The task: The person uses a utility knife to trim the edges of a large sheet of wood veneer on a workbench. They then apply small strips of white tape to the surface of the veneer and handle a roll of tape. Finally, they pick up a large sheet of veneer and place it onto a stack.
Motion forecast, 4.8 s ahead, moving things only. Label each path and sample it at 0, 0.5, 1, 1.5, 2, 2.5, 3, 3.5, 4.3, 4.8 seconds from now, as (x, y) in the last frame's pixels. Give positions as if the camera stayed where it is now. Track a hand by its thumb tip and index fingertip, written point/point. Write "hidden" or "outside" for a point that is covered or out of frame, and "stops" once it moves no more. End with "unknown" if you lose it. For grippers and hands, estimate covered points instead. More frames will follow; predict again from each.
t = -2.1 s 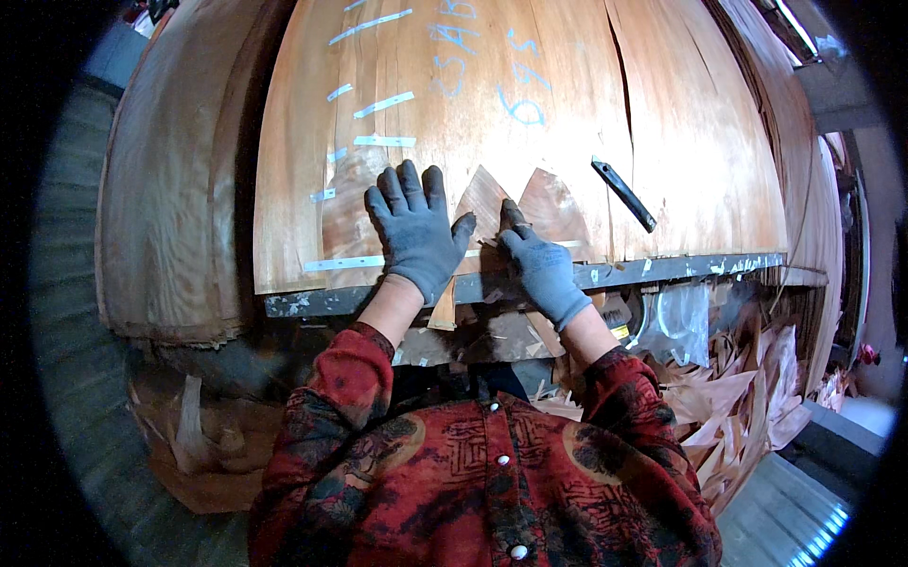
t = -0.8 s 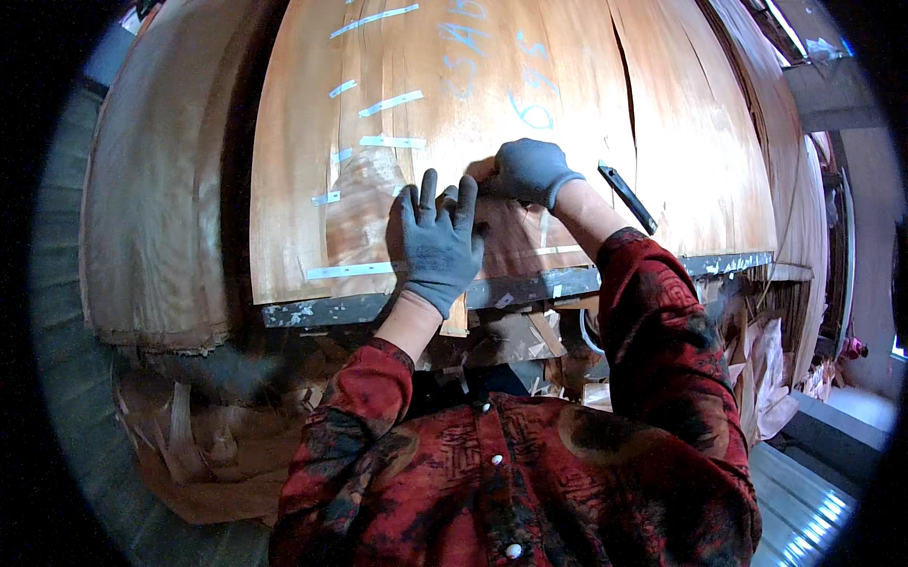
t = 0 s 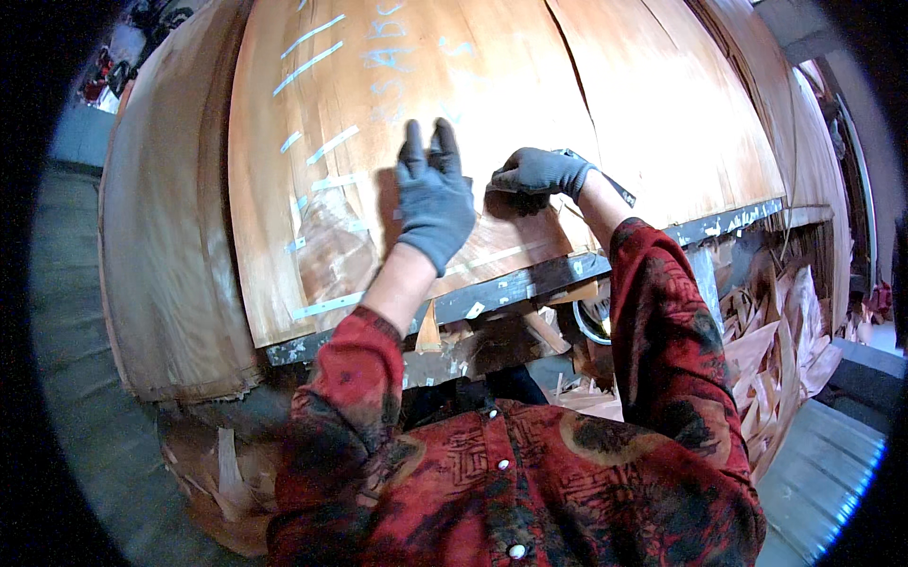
black utility knife: (613, 186) (613, 186) (613, 186) (613, 186) (613, 186) (613, 186) (613, 186) (613, 186) (613, 186) (583, 164)
short strip of white tape: (566, 208) (585, 225) (488, 262) (471, 266) (530, 222) (430, 260) hidden hidden hidden hidden
left hand: (463, 179)/(433, 124) (483, 179)/(460, 135) (403, 264)/(354, 219) (425, 311)/(406, 283) (428, 298)/(405, 277) (430, 285)/(403, 255) (421, 297)/(395, 255) (431, 290)/(406, 260) (495, 231)/(481, 192) (513, 236)/(491, 192)
right hand: (490, 180)/(506, 185) (492, 198)/(502, 204) (491, 271)/(491, 260) (476, 280)/(475, 262) (534, 232)/(530, 231) (448, 269)/(450, 263) (420, 265)/(436, 255) (556, 300)/(571, 291) (611, 312)/(602, 291) (588, 199)/(593, 175)

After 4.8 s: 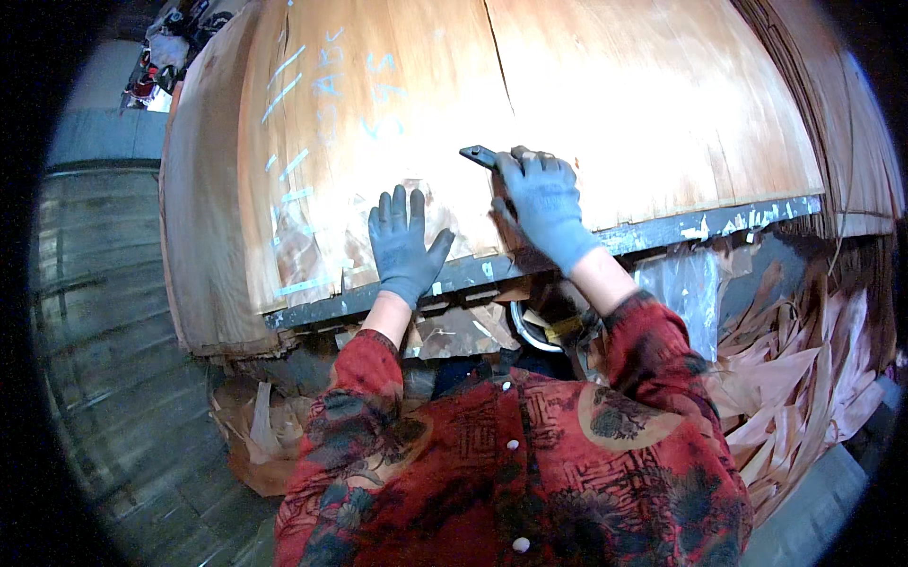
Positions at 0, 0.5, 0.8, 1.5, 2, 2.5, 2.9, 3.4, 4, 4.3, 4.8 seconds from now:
black utility knife: (490, 160) (585, 93) (595, 104) stops
long strip of white tape: hidden hidden hidden hidden hidden (717, 392) (721, 386) (646, 356) (613, 359) (565, 402) (604, 296)
left hand: (445, 233)/(416, 194) (443, 236)/(416, 193) (446, 228)/(417, 188) (401, 408)/(396, 388) (410, 408)/(410, 390) (715, 391)/(728, 372) (656, 349)/(655, 336) (631, 366)/(633, 356) (605, 389)/(613, 357) (560, 395)/(547, 384) (535, 301)/(531, 312)
right hand: (505, 197)/(509, 170) (598, 104)/(610, 91) (613, 191)/(621, 170) (538, 369)/(540, 362) (663, 347)/(680, 342) (711, 405)/(706, 393) (821, 450)/(824, 436) (643, 369)/(641, 360) (615, 391)/(628, 348) (571, 394)/(567, 363) (604, 368)/(619, 337)

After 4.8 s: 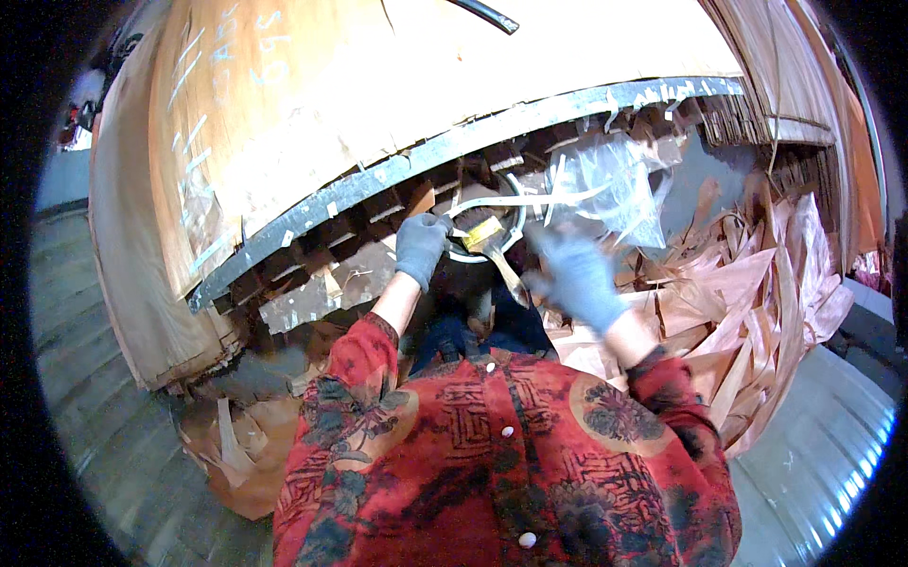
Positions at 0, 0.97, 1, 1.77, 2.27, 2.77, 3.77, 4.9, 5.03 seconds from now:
long strip of white tape: (522, 200) (544, 186) (544, 187) (276, 449) (298, 415) (375, 310) (344, 263) (317, 254) (323, 253)
brush with yellow band and wooden handle: (484, 237) (472, 214) (472, 214) (471, 214) (463, 226) stops
left hand: (448, 218)/(447, 233) (457, 222)/(452, 227) (458, 222)/(453, 227) (255, 528)/(256, 532) (364, 367)/(361, 359) (400, 329)/(401, 302) (261, 242)/(227, 227) (266, 239)/(243, 225) (271, 243)/(243, 224)
right hand: (538, 269)/(546, 231) (496, 248)/(492, 235) (497, 247)/(493, 235) (491, 248)/(497, 228) (363, 379)/(338, 348) (327, 275)/(334, 284) (349, 200)/(331, 195) (259, 218)/(279, 210) (263, 215)/(287, 206)

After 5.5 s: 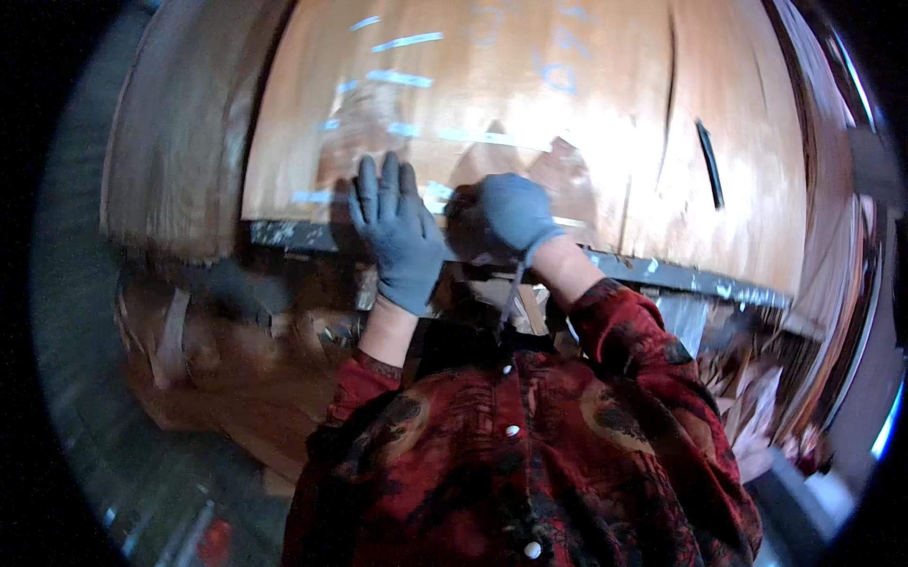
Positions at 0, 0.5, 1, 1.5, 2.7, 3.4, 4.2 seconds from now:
long strip of white tape: (512, 295) (495, 251) (590, 307) (589, 304) (605, 306) (596, 305) (696, 326)
right hand: (471, 207)/(481, 204) (525, 254)/(523, 251) (626, 252)/(631, 245) (624, 256)/(625, 250) (620, 248)/(618, 248) (628, 249)/(626, 251) (779, 350)/(783, 337)

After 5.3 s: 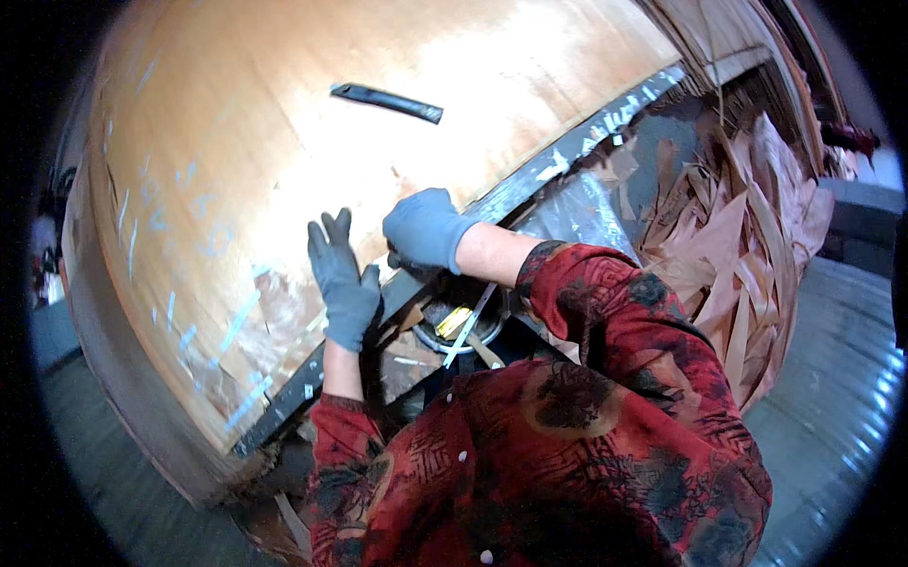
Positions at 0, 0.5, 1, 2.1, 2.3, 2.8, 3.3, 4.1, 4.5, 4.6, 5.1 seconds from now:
black utility knife: (387, 101) (387, 101) (387, 101) (387, 101) (387, 101) (387, 101) (387, 101) (382, 93) (545, 23) (557, 17) (565, 26)
long strip of white tape: (470, 325) (476, 325) (508, 274) (426, 198) (447, 223) (599, 166) (714, 343) (730, 307) (747, 270) (750, 246) (769, 79)
left hand: (368, 266)/(335, 212) (383, 212)/(348, 178) (401, 212)/(361, 180) (320, 153)/(299, 114) (324, 148)/(304, 113) (367, 202)/(334, 173) (359, 123)/(291, 106) (374, 108)/(352, 88) (509, 41)/(506, 19) (529, 36)/(520, 23) (545, 48)/(534, 30)
right hand: (400, 253)/(411, 236) (420, 240)/(422, 234) (458, 180)/(451, 185) (312, 113)/(329, 108) (329, 136)/(340, 133) (738, 123)/(727, 120) (772, 357)/(765, 349) (754, 311)/(750, 309) (767, 266)/(762, 261) (768, 238)/(762, 233) (779, 71)/(773, 67)

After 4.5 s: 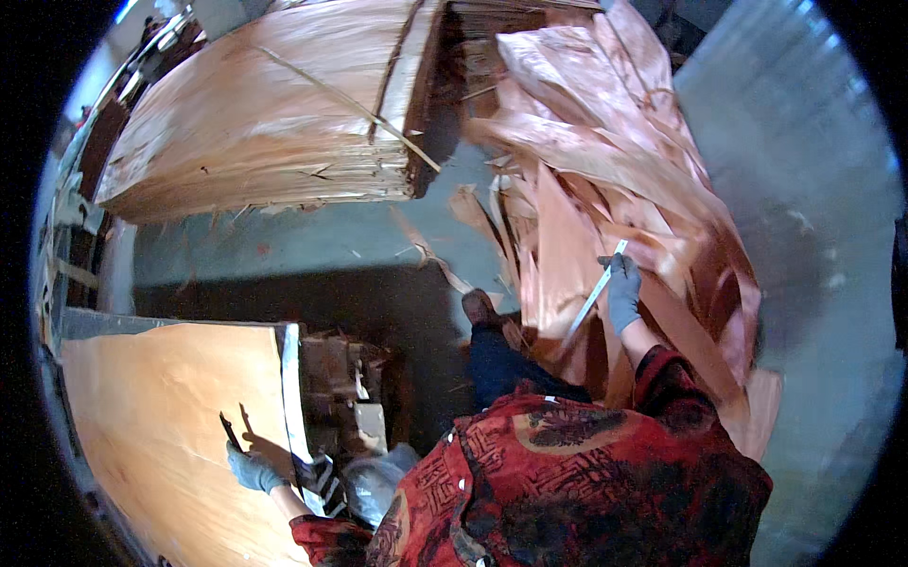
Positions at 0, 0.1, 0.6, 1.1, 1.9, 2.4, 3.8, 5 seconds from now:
black utility knife: (233, 437) (230, 424) (236, 431) (244, 442) (175, 443) (138, 414) (135, 411) hidden
long strip of white tape: (594, 295) (574, 265) (387, 87) (278, 117) (130, 220) (95, 270) (150, 476) (128, 447)
left hand: (243, 453)/(228, 441) (243, 437)/(233, 434) (251, 445)/(237, 445) (266, 456)/(244, 461) (192, 445)/(186, 458) (151, 418)/(149, 430) (170, 498)/(175, 520) (136, 470)/(132, 492)
right hand: (613, 256)/(604, 257) (585, 225)/(576, 226) (383, 61)/(377, 66) (260, 89)/(260, 94) (120, 187)/(121, 191) (77, 278)/(80, 282) (177, 508)/(179, 508) (130, 470)/(132, 463)

